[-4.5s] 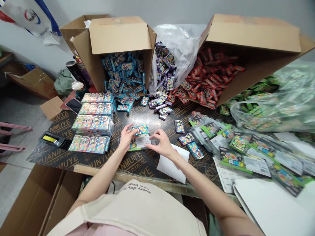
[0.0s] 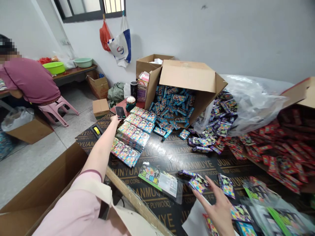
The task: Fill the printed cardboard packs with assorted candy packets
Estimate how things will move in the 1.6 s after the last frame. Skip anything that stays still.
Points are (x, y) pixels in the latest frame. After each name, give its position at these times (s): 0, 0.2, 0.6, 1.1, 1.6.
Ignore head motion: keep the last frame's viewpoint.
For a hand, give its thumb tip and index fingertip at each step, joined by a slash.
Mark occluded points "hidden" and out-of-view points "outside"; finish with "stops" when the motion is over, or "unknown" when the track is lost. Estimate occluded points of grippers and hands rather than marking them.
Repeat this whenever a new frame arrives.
black smartphone: hidden hidden (123, 117) (180, 191) (170, 179)
purple candy packet: (198, 184) (192, 181) (191, 187) (197, 194) (206, 203)
right hand: (195, 190)/(204, 177) (189, 187)/(197, 174) (182, 184)/(188, 171) (219, 178)/(198, 166) (186, 193)/(178, 181)

